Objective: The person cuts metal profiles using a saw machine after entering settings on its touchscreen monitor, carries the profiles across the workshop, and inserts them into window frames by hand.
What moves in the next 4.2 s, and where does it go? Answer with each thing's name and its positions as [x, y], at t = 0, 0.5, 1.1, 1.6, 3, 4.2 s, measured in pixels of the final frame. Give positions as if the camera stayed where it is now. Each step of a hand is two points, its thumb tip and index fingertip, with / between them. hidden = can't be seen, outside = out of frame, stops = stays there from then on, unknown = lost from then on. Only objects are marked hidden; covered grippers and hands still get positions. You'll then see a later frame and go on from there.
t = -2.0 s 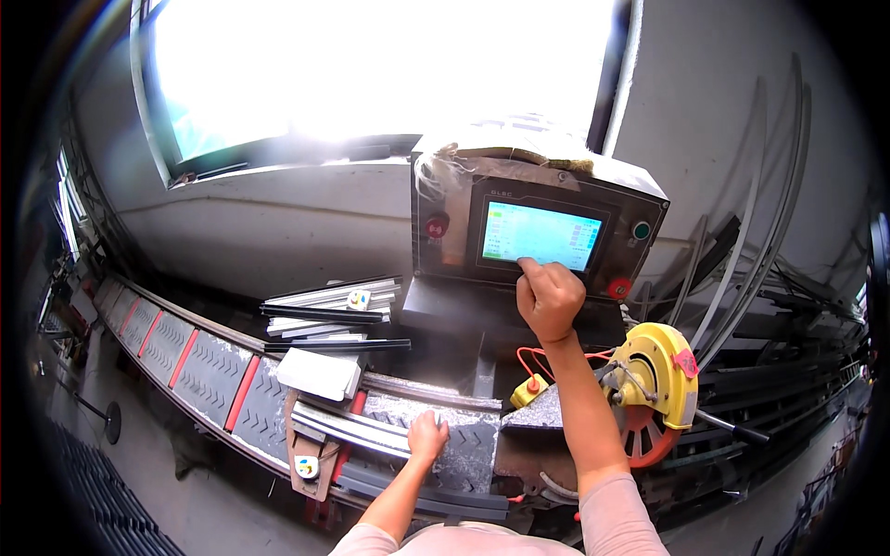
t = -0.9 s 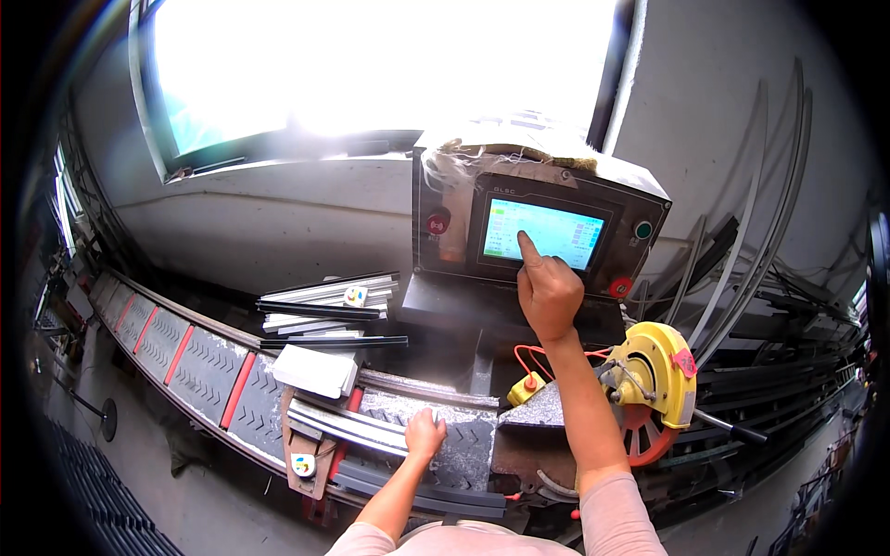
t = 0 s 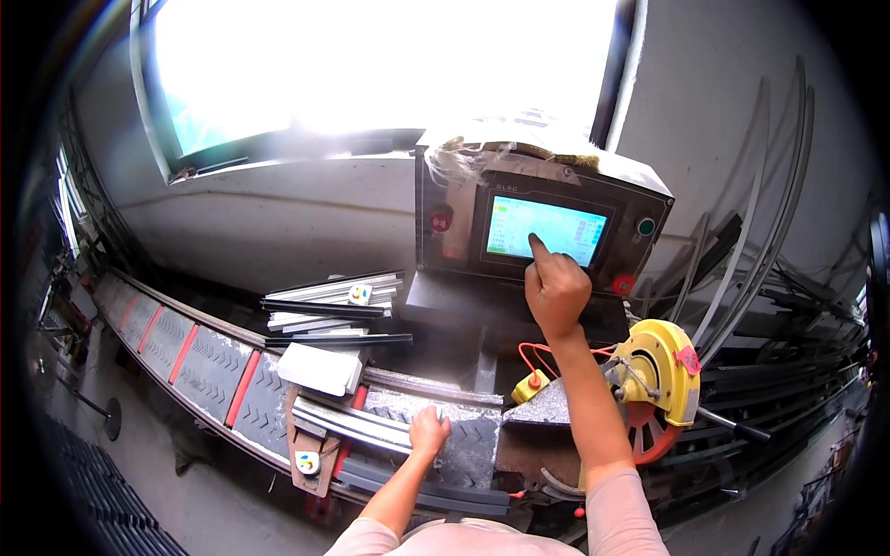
left hand: [446, 418]/[433, 416] [450, 419]/[432, 417] [449, 418]/[432, 416] [449, 419]/[432, 417] [444, 417]/[428, 407] [396, 511]/[400, 501]
right hand: [540, 263]/[535, 239] [567, 287]/[559, 265] [547, 277]/[540, 260] [522, 269]/[517, 251] [526, 287]/[519, 277] [458, 516]/[458, 504]

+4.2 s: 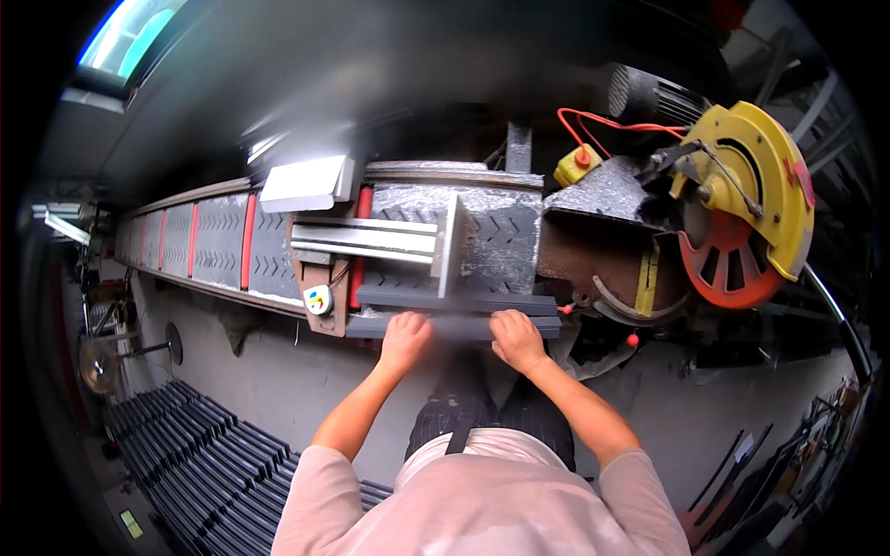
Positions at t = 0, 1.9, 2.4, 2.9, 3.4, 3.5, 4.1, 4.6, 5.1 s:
yellow chop saw head with handle: [748, 192] [748, 192] [721, 246] [701, 251] [701, 252] [702, 253] [697, 252] [683, 254] [737, 232]
dark grey metal profile: [453, 328] [560, 223] stops
left hand: [426, 337]/[427, 326] [540, 235]/[537, 211] [538, 235]/[535, 212] unknown

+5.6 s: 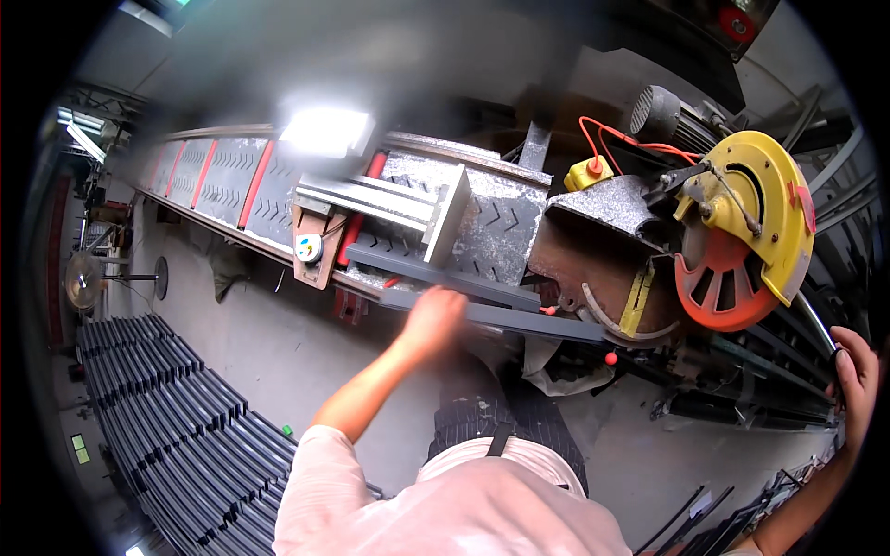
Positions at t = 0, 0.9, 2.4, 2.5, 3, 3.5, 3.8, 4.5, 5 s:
yellow chop saw head with handle: [747, 215] [751, 219] [755, 221] [753, 216] [727, 261] [694, 283] [692, 284] [681, 281] [679, 280]
dark grey metal profile: [487, 317] [464, 311] stops
dark grey metal profile: [442, 278] [449, 281] [562, 224] stops
left hand: [460, 317]/[460, 306] [407, 292]/[409, 276] [533, 236]/[532, 219] [528, 234]/[527, 217] stops
right hand: [842, 360]/[842, 335] [844, 356]/[841, 336] [845, 364]/[845, 338] [842, 362]/[842, 336] [730, 439]/[756, 404] [653, 436]/[668, 424] [652, 435]/[667, 424] [642, 427]/[657, 418] [643, 428]/[658, 418]

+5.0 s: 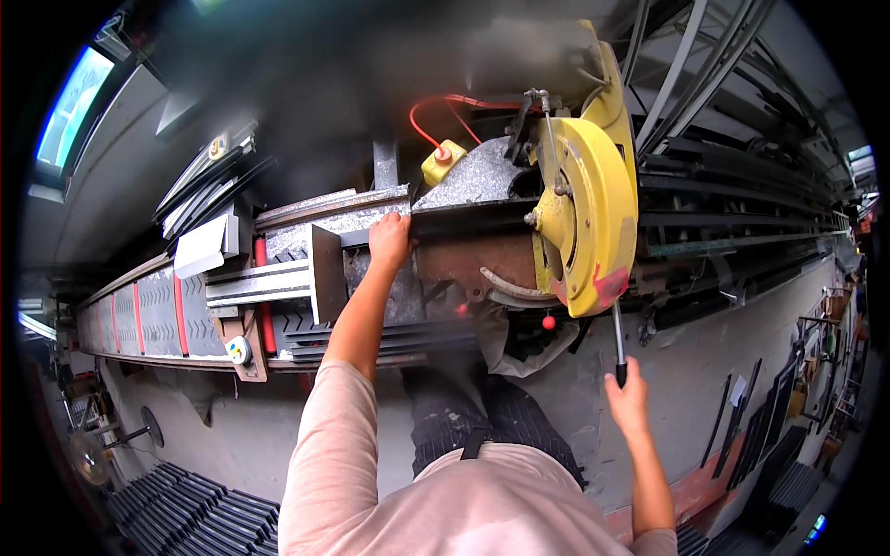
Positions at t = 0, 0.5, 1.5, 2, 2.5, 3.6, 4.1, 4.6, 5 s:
yellow chop saw head with handle: [584, 215] [600, 125] [606, 124] [606, 124] hidden hidden hidden hidden hidden
dark grey metal profile: [387, 345] [387, 345] [387, 345] [615, 469] [777, 497] [760, 515] [758, 521] [765, 528] [783, 498]
dark grey metal profile: [438, 225] [433, 237] [491, 294] [667, 395] [801, 436] [769, 499] [762, 506] [772, 489] [767, 480]
left hand: [412, 243]/[405, 227] [418, 251]/[410, 236] [430, 317]/[434, 294] [619, 424]/[628, 406] [771, 464]/[773, 452] [762, 508]/[759, 506] [759, 512]/[755, 513] [774, 488]/[771, 490] [770, 476]/[768, 477]
right hand: [610, 376]/[624, 358] [770, 191]/[776, 230] [528, 482]/[520, 478] [574, 499]/[572, 491] [714, 478]/[722, 470] [747, 515]/[742, 513] [749, 525]/[746, 524] [759, 530]/[758, 530] [778, 502]/[777, 500]

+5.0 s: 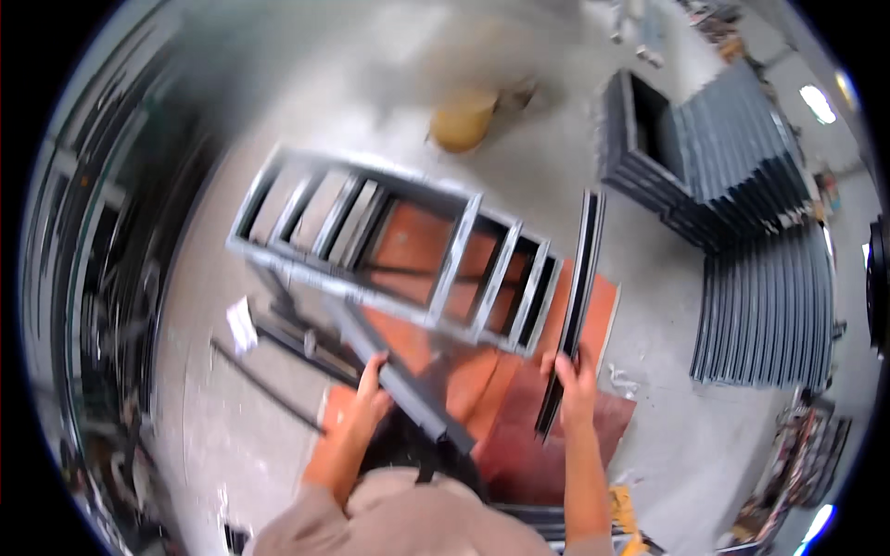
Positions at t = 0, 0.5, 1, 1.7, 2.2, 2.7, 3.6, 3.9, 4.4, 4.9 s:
dark grey metal profile: [574, 314] [494, 256] [443, 251] [441, 258] [441, 258] [440, 262] [489, 281] stops
dark grey metal profile: [387, 373] [406, 339] [463, 345] [452, 339] [454, 338] [453, 344] [456, 344] stops
dark grey metal profile: [407, 375] [425, 329] [469, 332] [457, 328] [459, 327] [457, 334] [458, 334] [463, 338] stops
left hand: [382, 356]/[391, 361] [413, 328]/[418, 327] [473, 332]/[474, 329] [465, 330]/[466, 328] [468, 327]/[469, 326] [467, 332]/[470, 332] stops
right hand: [554, 358]/[561, 341] [504, 259]/[500, 248] [450, 248]/[445, 246] [444, 256]/[436, 256] [441, 257]/[435, 256] [444, 255]/[437, 255] [492, 276]/[486, 273] [494, 282]/[486, 281] [486, 282]/[480, 283] [486, 282]/[480, 284]

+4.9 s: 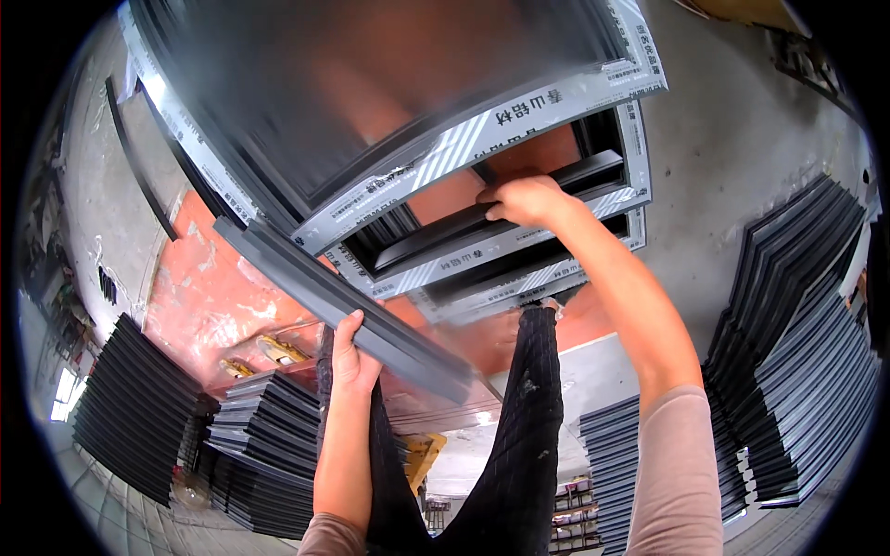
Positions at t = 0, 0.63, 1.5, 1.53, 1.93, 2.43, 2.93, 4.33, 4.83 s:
dark grey metal profile: [496, 211] [496, 219] [489, 229] [490, 229] [489, 229] [491, 224] [496, 226] [496, 227] [511, 218]
dark grey metal profile: [337, 316] [335, 312] [334, 313] [335, 313] [335, 312] [336, 313] [335, 309] [329, 310] [361, 298]
dark grey metal profile: [357, 304] [353, 297] [351, 296] [352, 297] [353, 295] [356, 299] [356, 296] [351, 299] [468, 310]
left hand: [359, 312]/[367, 301] [362, 314]/[370, 304] [365, 311]/[376, 300] [365, 312]/[376, 301] [367, 312]/[377, 301] [366, 310]/[377, 300] [362, 309]/[371, 298] [372, 324]/[378, 303] [416, 334]/[414, 308]
right hand: [495, 216]/[484, 200] [486, 206]/[486, 197] [475, 234]/[483, 225] [477, 237]/[483, 226] [480, 238]/[478, 225] [473, 227]/[476, 219] [479, 228]/[483, 219] [492, 246]/[488, 216] [493, 341]/[500, 314]

